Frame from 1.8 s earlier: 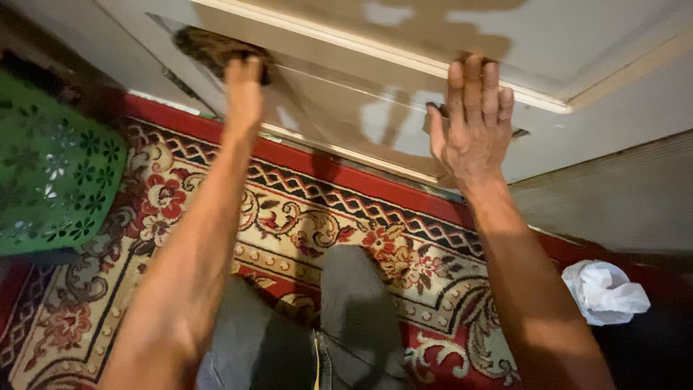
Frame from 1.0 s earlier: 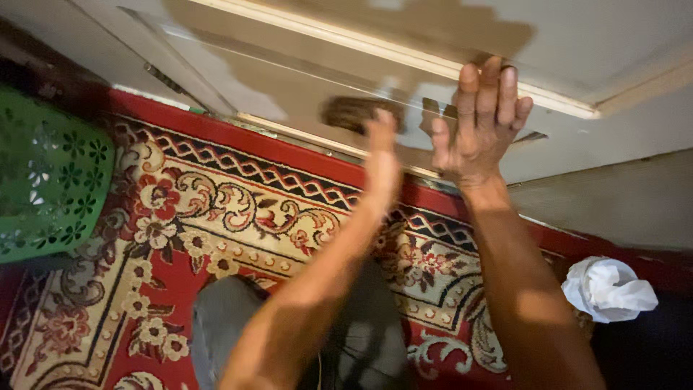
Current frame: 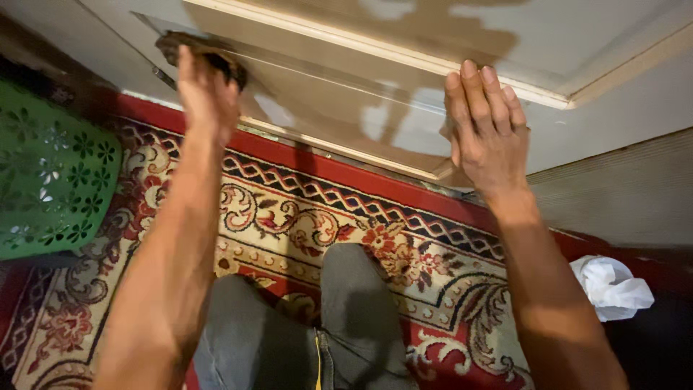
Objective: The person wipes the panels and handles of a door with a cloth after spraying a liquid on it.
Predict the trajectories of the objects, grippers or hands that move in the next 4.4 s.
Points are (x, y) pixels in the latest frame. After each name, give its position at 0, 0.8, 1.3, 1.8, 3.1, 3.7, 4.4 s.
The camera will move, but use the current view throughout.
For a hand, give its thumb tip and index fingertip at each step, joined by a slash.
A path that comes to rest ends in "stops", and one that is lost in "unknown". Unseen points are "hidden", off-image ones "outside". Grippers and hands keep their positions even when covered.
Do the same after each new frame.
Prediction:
brown checkered cloth: (201, 58) (225, 104) (234, 118) (287, 130) (319, 160) (310, 103) (326, 155)
left hand: (183, 49)/(197, 53) (202, 94)/(224, 80) (212, 109)/(231, 102) (257, 117)/(280, 105) (286, 138)/(307, 129) (315, 115)/(310, 92) (310, 143)/(324, 134)
right hand: (463, 115)/(459, 81) (483, 155)/(542, 132) (482, 153)/(554, 138) (472, 158)/(554, 141) (449, 182)/(486, 159) (454, 173)/(487, 147) (450, 175)/(480, 149)

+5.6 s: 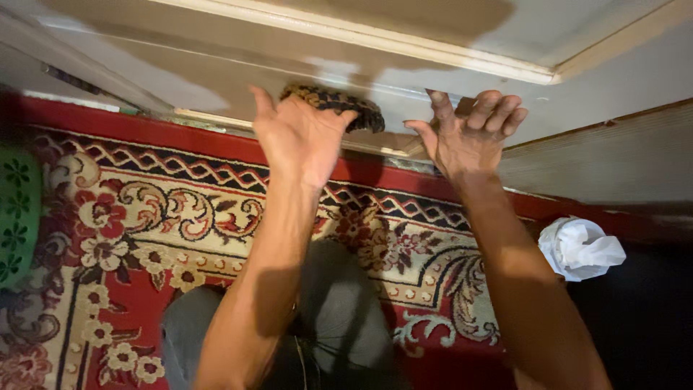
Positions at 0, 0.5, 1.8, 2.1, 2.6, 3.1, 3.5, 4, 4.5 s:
brown checkered cloth: (334, 105) (338, 138) (408, 139) (384, 149) (409, 136) (426, 113) (408, 148) (372, 150) (414, 113)
left hand: (249, 84)/(315, 74) (288, 122)/(324, 120) (344, 124)/(390, 119) (332, 133)/(366, 128) (336, 118)/(383, 123) (327, 91)/(396, 90) (347, 130)/(392, 130) (325, 127)/(362, 115) (317, 91)/(403, 88)
right hand: (421, 134)/(438, 99) (417, 134)/(434, 101) (463, 145)/(549, 119) (460, 149)/(547, 124) (461, 148)/(546, 126) (480, 138)/(534, 123) (458, 150)/(538, 129) (453, 151)/(534, 129) (458, 145)/(528, 125)

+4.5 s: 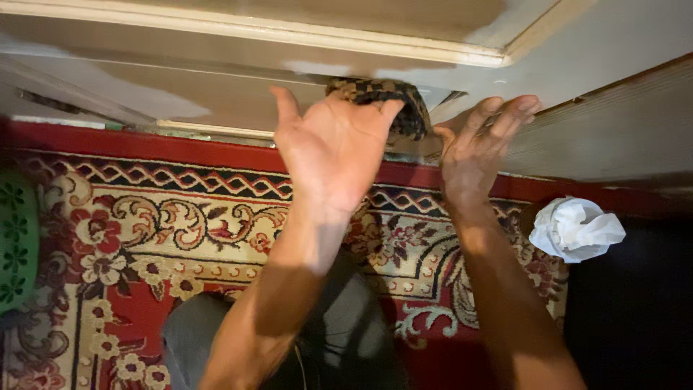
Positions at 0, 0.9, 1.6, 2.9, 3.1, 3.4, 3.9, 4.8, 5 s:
brown checkered cloth: (381, 104) (301, 137) (148, 115) (25, 74) (78, 103) (157, 131) (271, 149) (402, 144) (399, 133)
left hand: (279, 90)/(368, 80) (240, 123)/(285, 109) (59, 107)/(112, 99) (59, 64)/(13, 43) (99, 110)/(73, 77) (108, 128)/(130, 117) (236, 139)/(254, 123) (337, 125)/(389, 127) (320, 110)/(372, 124)
right hand: (436, 134)/(499, 108) (438, 133)/(502, 111) (444, 129)/(502, 105) (478, 136)/(522, 124) (477, 140)/(518, 126) (454, 146)/(512, 124) (465, 145)/(501, 132) (461, 138)/(503, 123) (455, 138)/(498, 115)

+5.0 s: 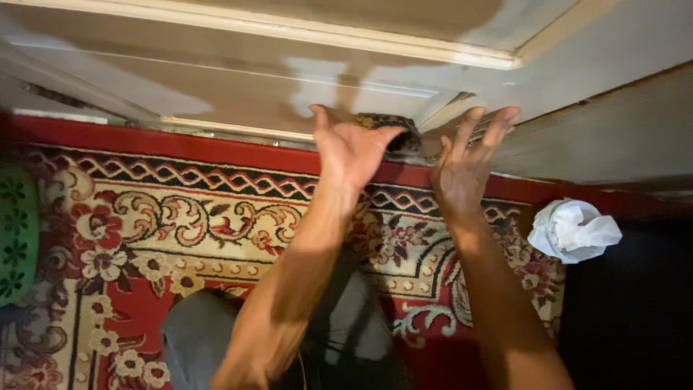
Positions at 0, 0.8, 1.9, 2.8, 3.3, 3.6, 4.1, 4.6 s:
brown checkered cloth: (388, 129) (356, 131) (437, 103) (444, 102) (458, 44) (304, 38) (461, 61) (219, 19)
left hand: (309, 105)/(362, 119) (317, 138)/(327, 135) (278, 22)/outside (281, 32)/outside (282, 34)/outside (271, 45)/outside (249, 115)/(176, 74) (237, 117)/(205, 91)
right hand: (442, 135)/(481, 113) (377, 116)/(359, 104) (434, 94)/(480, 100) (456, 100)/(482, 93) (374, 66)/(414, 15) (311, 61)/(293, 31) (427, 84)/(413, 46) (248, 64)/(254, 65)

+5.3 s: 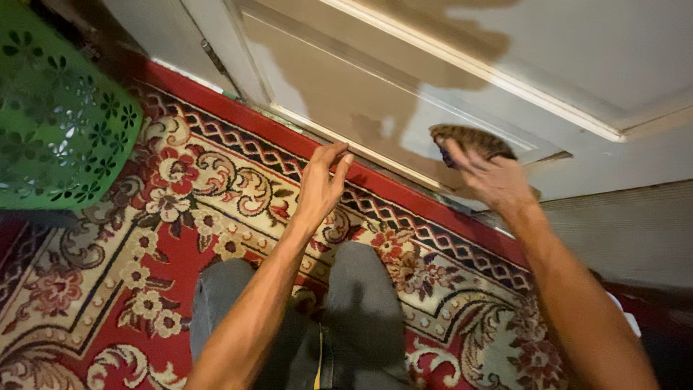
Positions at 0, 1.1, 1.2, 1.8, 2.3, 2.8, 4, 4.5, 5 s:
brown checkered cloth: (472, 146) (481, 110) (519, 126) (387, 79) (307, 45) (419, 131) (451, 119) (474, 123) (403, 81)
left hand: (349, 157)/(344, 143) (349, 145)/(348, 131) (348, 146)/(347, 131) (318, 140)/(316, 124) (304, 133)/(303, 121) (316, 149)/(315, 139) (382, 176)/(378, 160) (411, 183)/(411, 167) (415, 123)/(406, 79)
right hand: (486, 162)/(444, 145) (489, 114)/(452, 106) (514, 134)/(492, 120) (382, 88)/(364, 67) (323, 61)/(282, 27) (435, 145)/(394, 131) (471, 144)/(433, 110) (471, 147)/(468, 109) (424, 119)/(413, 80)

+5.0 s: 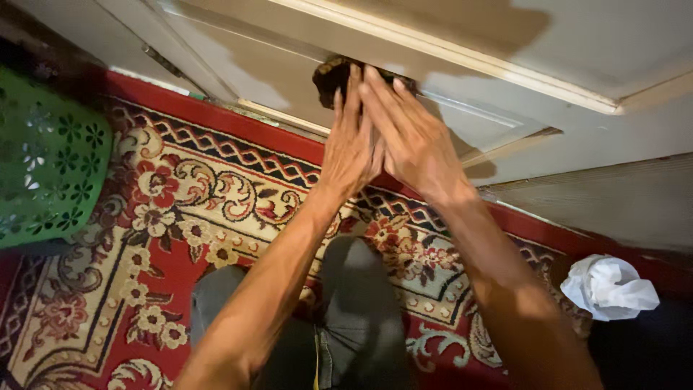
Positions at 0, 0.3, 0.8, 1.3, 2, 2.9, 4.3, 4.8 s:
brown checkered cloth: (361, 83) (327, 73) (201, 52) (141, 36) (187, 88) (345, 163) (354, 150) (363, 136)
left hand: (381, 126)/(366, 80) (348, 91)/(328, 56) (159, 31)/(190, 17) (97, 26)/(114, 7) (171, 88)/(172, 74) (321, 145)/(335, 135) (329, 134)/(348, 125) (331, 120)/(349, 113)
right hand: (387, 123)/(366, 84) (475, 107)/(495, 63) (468, 120)/(488, 72) (470, 126)/(506, 87) (453, 135)/(499, 103) (428, 125)/(455, 93) (459, 117)/(476, 86) (456, 118)/(473, 86)

